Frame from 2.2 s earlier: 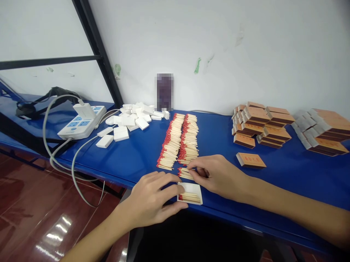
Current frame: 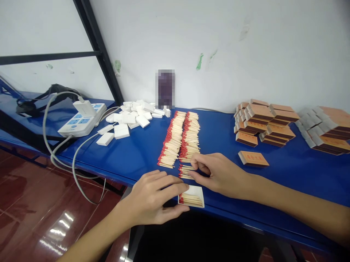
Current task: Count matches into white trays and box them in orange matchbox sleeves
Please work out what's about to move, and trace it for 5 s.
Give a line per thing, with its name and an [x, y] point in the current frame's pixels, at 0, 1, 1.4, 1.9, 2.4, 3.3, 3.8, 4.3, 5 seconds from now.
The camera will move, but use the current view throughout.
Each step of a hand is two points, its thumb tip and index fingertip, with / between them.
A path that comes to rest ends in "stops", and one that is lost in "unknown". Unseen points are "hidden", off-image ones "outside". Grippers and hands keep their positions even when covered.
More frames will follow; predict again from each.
white matchbox tray: [191, 196] [191, 196] [191, 195] [190, 198] [190, 190] [190, 191] [191, 189] [190, 190] [189, 186]
bunch of red-tipped matches: [187, 172] [187, 173] [188, 172] [187, 173] [188, 171] [193, 169] [192, 179] [190, 188] [188, 184]
left hand: [188, 206]/[188, 190] [189, 206]/[187, 191] [189, 206]/[187, 191] [186, 206]/[175, 198] [187, 200]/[169, 198] [186, 201]/[171, 195] [188, 201]/[179, 185] [190, 202]/[186, 189] [188, 201]/[182, 181]
right hand: [191, 171]/[200, 173] [190, 167]/[201, 172] [190, 164]/[200, 169] [189, 176]/[193, 175] [189, 170]/[195, 177] [194, 169]/[206, 175] [196, 179]/[204, 185] [188, 190]/[197, 196] [195, 180]/[204, 189]

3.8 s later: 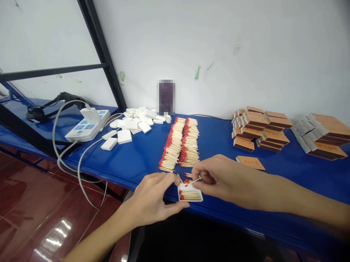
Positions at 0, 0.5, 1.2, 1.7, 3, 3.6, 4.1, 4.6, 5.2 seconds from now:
bunch of red-tipped matches: [192, 182] [189, 191] [188, 187] [188, 187] hidden hidden hidden hidden hidden
left hand: [188, 203]/[179, 188] [189, 204]/[186, 192] [188, 203]/[182, 184] [186, 198]/[185, 184] [188, 206]/[185, 185] [190, 208]/[181, 187] [190, 209]/[184, 190] [190, 209]/[190, 185] [188, 205]/[188, 189]
right hand: [195, 182]/[203, 188] [188, 193]/[196, 199] [194, 183]/[203, 192] [198, 175]/[204, 179] [186, 194]/[192, 198] [185, 193]/[190, 197] [185, 190]/[198, 190] [192, 177]/[198, 179] [192, 168]/[193, 173]

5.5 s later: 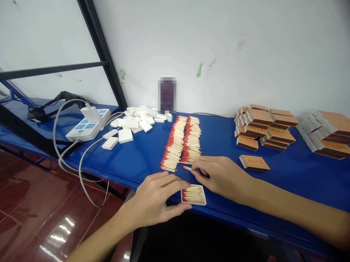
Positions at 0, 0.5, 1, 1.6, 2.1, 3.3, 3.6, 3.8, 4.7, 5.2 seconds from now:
bunch of red-tipped matches: [189, 169] [190, 172] [191, 172] [191, 172] [190, 172] [190, 175] [190, 175] [191, 176] [195, 179] [195, 179]
left hand: [191, 205]/[191, 189] [191, 205]/[190, 190] [191, 206]/[190, 191] [191, 206]/[189, 191] [192, 206]/[190, 191] [191, 208]/[188, 193] [189, 210]/[186, 196] stops
right hand: [194, 170]/[197, 176] [195, 170]/[198, 176] [196, 161]/[196, 167] [196, 165]/[194, 164] [197, 169]/[198, 174] [194, 177]/[199, 185] [193, 176]/[202, 186] [196, 177]/[203, 187] [202, 171]/[205, 179] [191, 169]/[200, 177]

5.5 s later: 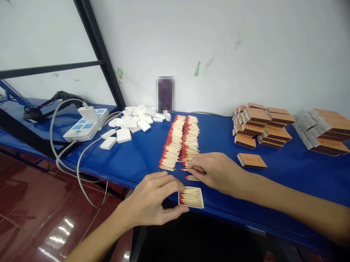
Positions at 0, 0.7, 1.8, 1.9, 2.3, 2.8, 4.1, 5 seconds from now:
white matchbox tray: [190, 197] [191, 198] [191, 197] [191, 197] [191, 197] [191, 198] [191, 197] [190, 189]
bunch of red-tipped matches: [193, 178] [193, 178] [193, 178] [193, 178] [195, 175] [195, 177] [193, 177] [189, 185]
left hand: [188, 208]/[184, 194] [188, 210]/[184, 195] [189, 209]/[185, 194] [189, 209]/[185, 195] [189, 209]/[185, 195] [189, 209]/[185, 195] [189, 210]/[184, 195] [187, 200]/[183, 183]
right hand: [192, 169]/[199, 176] [194, 167]/[203, 175] [201, 167]/[205, 173] [203, 168]/[206, 174] [202, 167]/[210, 174] [197, 179]/[206, 178] [195, 175]/[200, 181] [195, 183]/[198, 190]

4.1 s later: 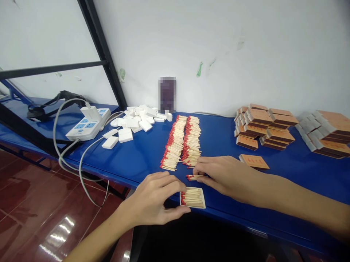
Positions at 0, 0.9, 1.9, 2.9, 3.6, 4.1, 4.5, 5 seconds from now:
white matchbox tray: [192, 197] [191, 189] [192, 192] stops
bunch of red-tipped matches: [194, 177] [191, 185] [191, 191] [191, 191] hidden hidden hidden hidden
left hand: [190, 210]/[186, 195] [188, 200]/[184, 183] [191, 206]/[189, 190] [191, 208]/[189, 190] [191, 206]/[187, 182] [190, 207]/[188, 190] stops
right hand: [196, 176]/[201, 182] [196, 183]/[199, 190] [192, 194]/[195, 201] [194, 191]/[196, 196] [203, 180]/[205, 181] [192, 195]/[195, 201] [199, 168]/[202, 173] [202, 170]/[205, 174]

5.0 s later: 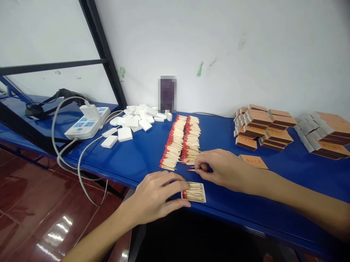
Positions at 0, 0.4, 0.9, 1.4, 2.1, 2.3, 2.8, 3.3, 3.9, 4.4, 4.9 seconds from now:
bunch of red-tipped matches: [194, 170] [195, 168] [194, 172] [193, 170] [192, 174] [193, 174] [193, 174] [192, 190] stops
right hand: [201, 170]/[204, 174] [201, 167]/[205, 171] [198, 164]/[202, 171] [198, 166]/[203, 170] [196, 174]/[204, 177] [195, 174]/[204, 179] [201, 174]/[207, 178] [197, 193]/[200, 197] [195, 190]/[204, 194] stops

